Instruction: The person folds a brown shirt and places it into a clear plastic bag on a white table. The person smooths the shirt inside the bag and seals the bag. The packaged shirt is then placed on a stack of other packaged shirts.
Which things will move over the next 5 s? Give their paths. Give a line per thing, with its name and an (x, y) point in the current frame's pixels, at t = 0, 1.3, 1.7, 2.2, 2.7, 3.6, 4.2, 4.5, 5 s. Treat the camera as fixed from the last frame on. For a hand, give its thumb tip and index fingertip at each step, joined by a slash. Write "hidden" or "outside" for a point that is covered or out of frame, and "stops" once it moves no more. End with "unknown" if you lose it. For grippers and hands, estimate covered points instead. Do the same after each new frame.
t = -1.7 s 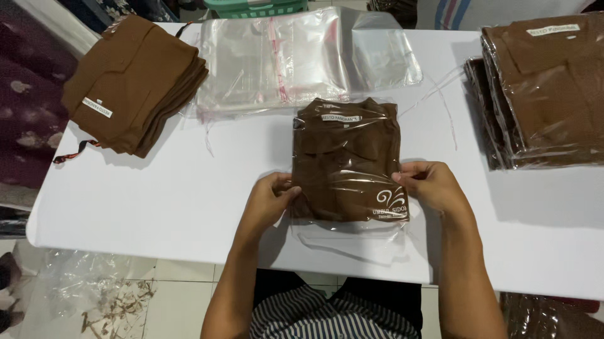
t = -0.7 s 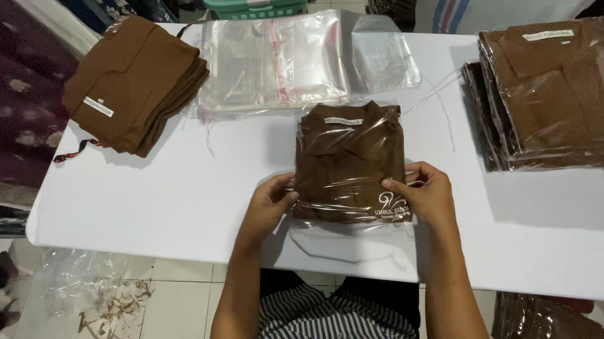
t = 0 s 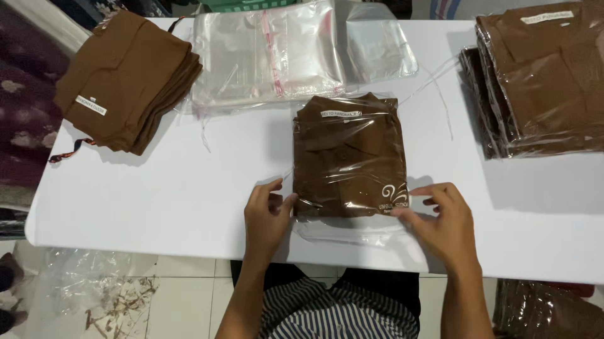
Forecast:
brown shirt in clear plastic bag: (348, 158) (347, 161) (342, 158) (341, 157) (334, 165) (329, 184) (331, 184) (325, 185) (331, 184)
left hand: (295, 196)/(281, 181) (385, 220)/(382, 192) (377, 162)/(392, 123) (402, 156)/(401, 129) (394, 171)/(396, 143) (370, 196)/(359, 164) (272, 217)/(269, 210) (272, 224)/(268, 219) (260, 217)/(270, 211)
right hand: (398, 213)/(410, 193) (398, 218)/(396, 218) (375, 223)/(379, 223) (422, 137)/(416, 144) (399, 113)/(403, 109) (381, 154)/(384, 150) (313, 94)/(319, 86) (303, 101)/(306, 108) (395, 163)/(402, 185)

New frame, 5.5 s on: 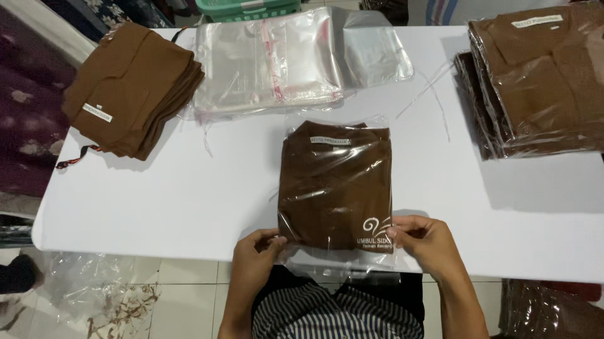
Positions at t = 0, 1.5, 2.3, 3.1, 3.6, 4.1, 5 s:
brown shirt in clear plastic bag: (336, 188) (340, 190) (326, 186) (338, 178) (328, 175) stops
left hand: (283, 239)/(282, 232) (297, 174)/(293, 155) (310, 140)/(291, 116) (298, 145)/(289, 131) (285, 166)/(266, 147) (356, 249)/(367, 245) (378, 153)/(378, 130)
right hand: (388, 231)/(387, 224) (384, 189)/(383, 182) (351, 172)/(360, 140) (426, 144)/(397, 133) (354, 247)/(347, 225) (366, 223)/(358, 220) (350, 226)/(347, 225)

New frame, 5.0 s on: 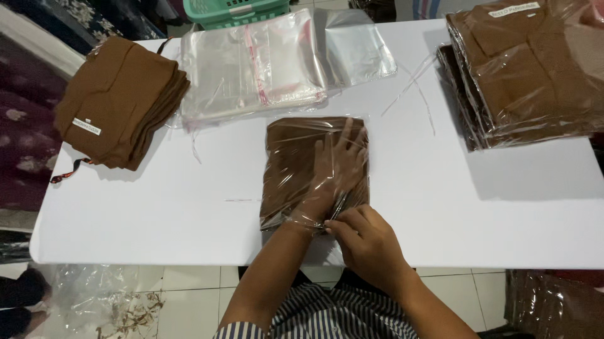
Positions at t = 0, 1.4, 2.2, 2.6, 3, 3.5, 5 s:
left hand: (365, 151)/(364, 128) (376, 159)/(362, 125) (379, 150)/(369, 122) (375, 162)/(367, 125) (374, 167)/(366, 135) (356, 204)/(342, 174) (323, 154)/(313, 128)
right hand: (333, 226)/(330, 225) (366, 115)/(369, 108) (375, 107)/(364, 107) (371, 119)/(367, 112) (372, 116)/(367, 108) (361, 121)/(375, 99) (325, 142)/(323, 125)

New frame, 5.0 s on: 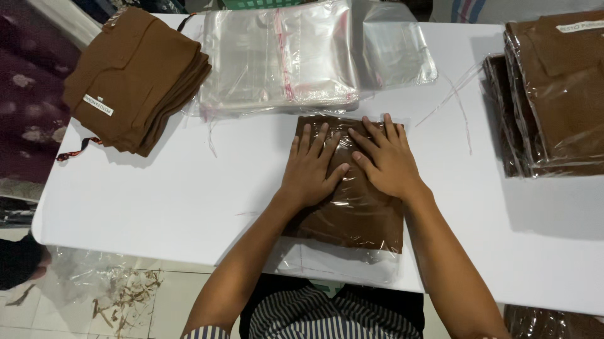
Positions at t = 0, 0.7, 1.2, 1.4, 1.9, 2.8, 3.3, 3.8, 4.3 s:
brown shirt in clear plastic bag: (346, 185) (349, 217) (346, 200) (346, 201) (323, 192) (340, 193) (342, 195) (348, 194) (346, 192)
left hand: (348, 166)/(338, 136) (283, 258)/(287, 247) (282, 248)/(289, 235) (285, 225)/(287, 209) (342, 210)/(303, 174) (297, 132)/(274, 122) (302, 129)/(295, 110) (393, 109)/(394, 105) (390, 110)/(392, 107)
right hand: (351, 153)/(350, 134) (405, 268)/(417, 285) (410, 257)/(409, 231) (393, 270)/(407, 218) (368, 234)/(362, 212) (405, 146)/(413, 141) (402, 114)/(403, 110) (405, 109)/(402, 107) (400, 111)/(397, 106)

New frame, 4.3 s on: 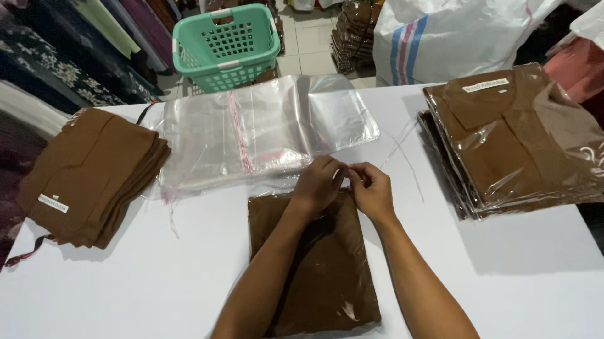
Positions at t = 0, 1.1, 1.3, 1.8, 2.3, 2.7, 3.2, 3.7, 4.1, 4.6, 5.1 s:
thin clear adhesive backing strip: hidden (340, 166) (330, 160) (299, 164) (279, 169) (223, 176) (157, 203) (154, 198) (141, 204) stops
left hand: (341, 172)/(342, 169) (324, 153)/(324, 154) (316, 159)/(318, 155) (287, 160)/(282, 162) (262, 172)/(266, 164) (194, 163)/(194, 166) (148, 210)/(111, 187) (203, 190)/(200, 184) (254, 183)/(250, 177) (250, 190)/(253, 187) (257, 184)/(256, 188)
right hand: (350, 172)/(346, 168) (352, 170)/(347, 166) (355, 167)/(349, 166) (354, 168)/(349, 165) (354, 169)/(351, 166) (354, 170)/(351, 167) (353, 177)/(357, 174) (348, 183)/(350, 178) (349, 182)/(350, 177) (359, 171)/(350, 181) (350, 188)/(353, 186)

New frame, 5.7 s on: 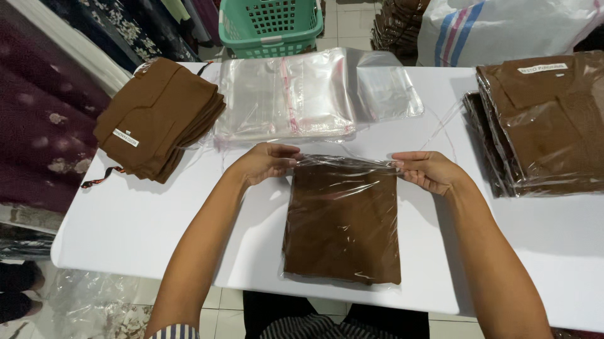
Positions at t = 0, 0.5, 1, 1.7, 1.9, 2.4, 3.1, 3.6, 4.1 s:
brown shirt in clear plastic bag: (342, 220) (343, 220) (345, 225) (342, 222) (341, 222) (339, 221) (345, 198) (329, 227) (329, 223)
left hand: (296, 166)/(299, 150) (292, 176)/(296, 154) (289, 191)/(295, 164) (343, 207)/(332, 176) (343, 209)/(331, 177) (304, 205)/(281, 186) (277, 196)/(276, 182) (270, 225)/(279, 207) (331, 237)/(319, 203)
right hand: (397, 165)/(394, 156) (398, 170)/(395, 158) (396, 185)/(394, 166) (350, 206)/(351, 181) (347, 207)/(350, 180) (371, 216)/(401, 195) (395, 202)/(401, 200) (390, 238)/(373, 215) (332, 239)/(334, 208)

